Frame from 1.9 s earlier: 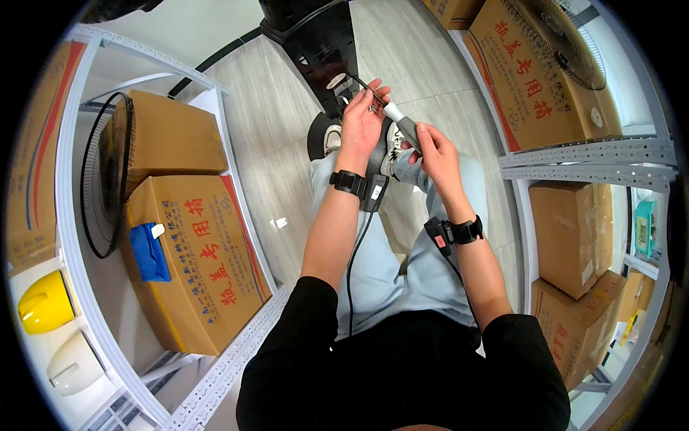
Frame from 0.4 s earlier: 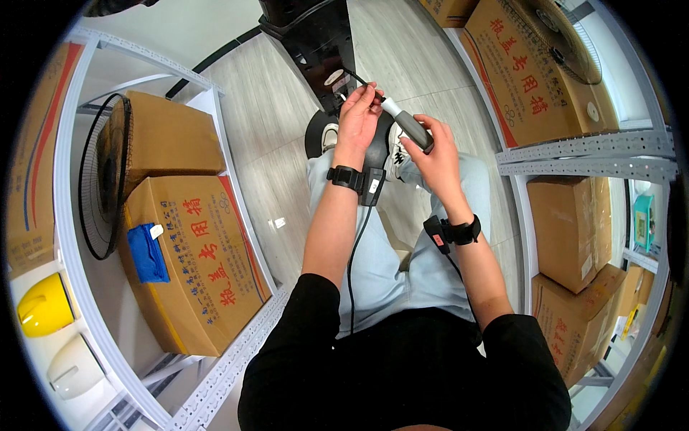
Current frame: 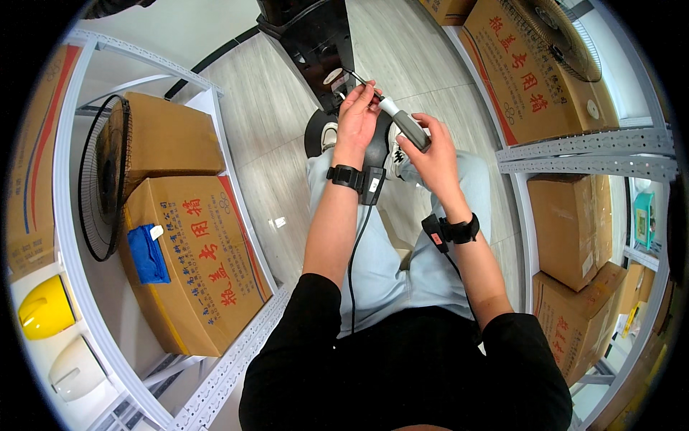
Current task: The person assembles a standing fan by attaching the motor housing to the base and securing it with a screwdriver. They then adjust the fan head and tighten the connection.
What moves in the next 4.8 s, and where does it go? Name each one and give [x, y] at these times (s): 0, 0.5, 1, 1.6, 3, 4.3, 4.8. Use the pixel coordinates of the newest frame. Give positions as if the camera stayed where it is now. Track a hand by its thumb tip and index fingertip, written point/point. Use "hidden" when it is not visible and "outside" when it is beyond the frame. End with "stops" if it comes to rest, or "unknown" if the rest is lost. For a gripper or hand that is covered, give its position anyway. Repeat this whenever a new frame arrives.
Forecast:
gray and white screwdriver: [392, 109] [389, 108] [393, 105] [389, 109] [408, 149] [378, 138] [380, 120]
left hand: [366, 86]/[372, 82] [364, 87]/[370, 84] [366, 101]/[370, 93] [357, 101]/[366, 102] [359, 110]/[362, 101] [318, 72]/[327, 75] [323, 67]/[332, 68]
right hand: [410, 128]/[418, 114] [406, 127]/[412, 116] [405, 124]/[408, 117] [405, 122]/[399, 119] [421, 167]/[419, 159] [390, 170]/[403, 146] [392, 152]/[405, 129]

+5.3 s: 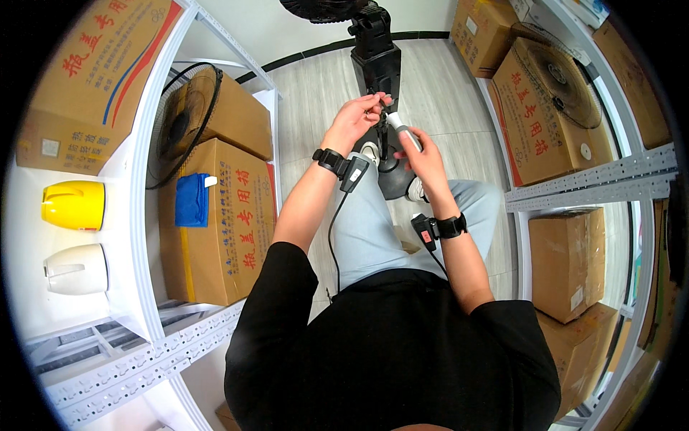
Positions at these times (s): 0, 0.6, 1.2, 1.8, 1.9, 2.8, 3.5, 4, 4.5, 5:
gray and white screwdriver: [396, 123] [394, 120] [395, 117] [397, 117] [396, 117] [394, 117] [395, 116] [412, 138] [436, 137] [428, 119]
left hand: [374, 95]/[382, 96] [376, 94]/[381, 97] [368, 93]/[376, 95] [363, 112]/[369, 107] [362, 109]/[368, 107] [359, 106]/[366, 105] [357, 102]/[363, 101] [370, 99]/[379, 100] [397, 93]/[404, 98] [394, 82]/[401, 82]
right hand: [401, 135]/[406, 129] [405, 135]/[415, 127] [410, 127]/[403, 130] [402, 133]/[408, 126] [401, 135]/[414, 121] [399, 133]/[409, 123] [400, 129]/[406, 121] [419, 155]/[427, 142] [440, 156]/[449, 140] [431, 136]/[440, 123]

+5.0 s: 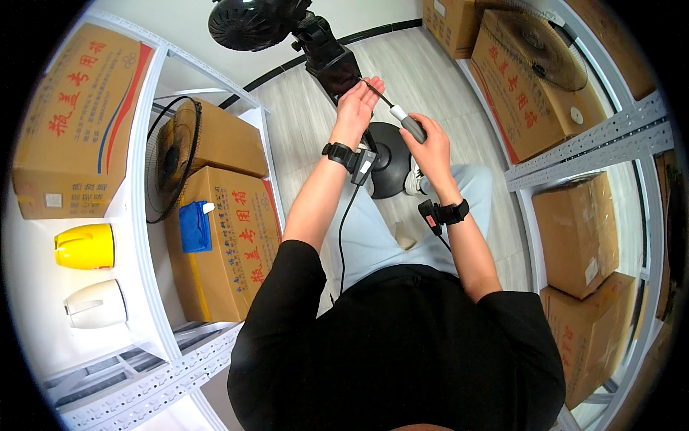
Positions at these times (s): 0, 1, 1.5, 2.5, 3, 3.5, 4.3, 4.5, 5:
gray and white screwdriver: [398, 113] [389, 103] stops
left hand: [361, 82]/[369, 80] [363, 81]/[371, 80] [364, 81]/[370, 80] [361, 81]/[367, 79] [362, 81]/[367, 79] [361, 80]/[366, 78] [359, 81]/[366, 80] [361, 82]/[368, 80] [359, 95]/[366, 94]
right hand: [404, 130]/[411, 116] [401, 112]/[406, 108] [399, 119]/[413, 103] [394, 118]/[402, 111] [403, 112]/[410, 107] [402, 115]/[410, 107] [403, 112]/[408, 109] [404, 111]/[408, 108] [409, 105]/[409, 105]

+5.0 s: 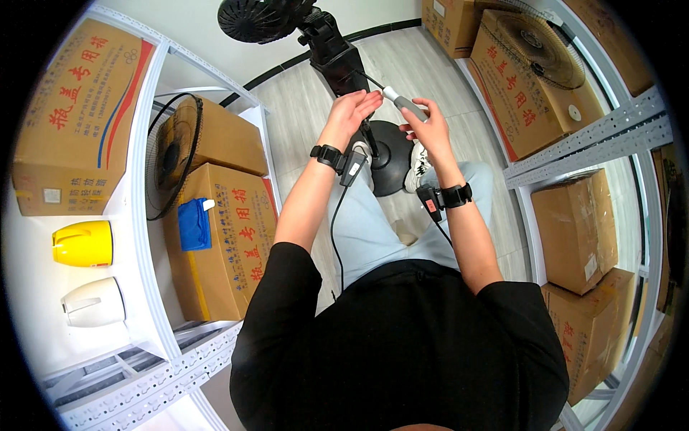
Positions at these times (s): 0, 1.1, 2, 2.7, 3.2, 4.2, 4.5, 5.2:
gray and white screwdriver: [392, 95] [389, 97] [402, 107] [410, 107] [398, 88] [384, 73] stops
left hand: [361, 92]/[368, 91] [354, 91]/[357, 85] [351, 88]/[357, 86] [355, 74]/[363, 76] [347, 52]/[357, 49] [353, 54]/[362, 46] [355, 53]/[361, 47] [354, 52]/[359, 51]
right hand: [411, 101]/[411, 101] [403, 107]/[407, 107] [418, 116]/[417, 113] [428, 125]/[431, 112] [413, 112]/[419, 95] [396, 89]/[404, 74] [394, 87]/[403, 69] [395, 93]/[405, 79]

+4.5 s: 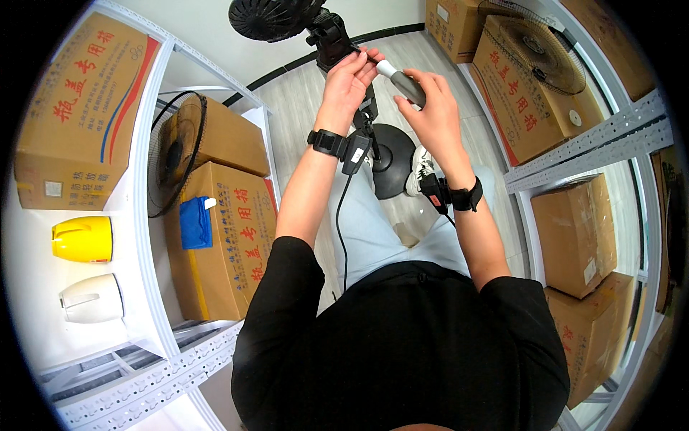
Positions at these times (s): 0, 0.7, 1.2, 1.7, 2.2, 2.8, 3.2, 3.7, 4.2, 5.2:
left hand: [361, 55]/[366, 49] [360, 54]/[365, 53] [357, 59]/[356, 61] [359, 61]/[320, 43] stops

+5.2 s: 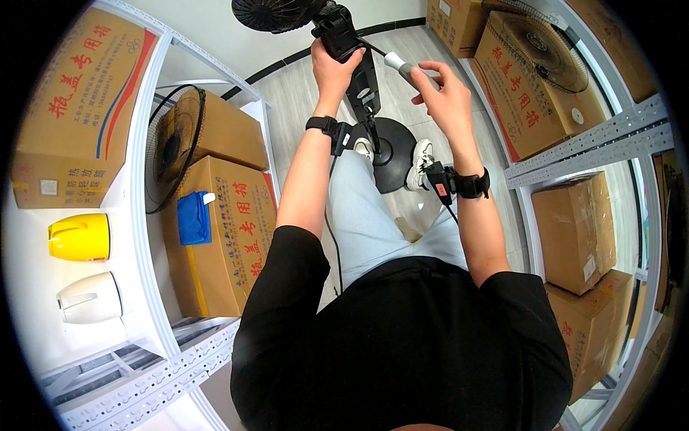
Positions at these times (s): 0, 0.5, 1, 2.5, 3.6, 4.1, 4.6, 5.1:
gray and white screwdriver: [396, 62] [396, 62] [396, 64] [374, 78] [389, 114] [380, 110] stops
left hand: [364, 50]/[327, 37] [364, 50]/[327, 37] [364, 50]/[327, 36] [364, 50]/[328, 38] [368, 80]/[340, 72] stops
right hand: [412, 73]/[422, 69] [408, 77]/[418, 70] [411, 71]/[413, 69] [387, 101]/[391, 83] [398, 132]/[405, 118] [388, 129]/[394, 113] [384, 123]/[391, 113] [383, 124]/[394, 112]

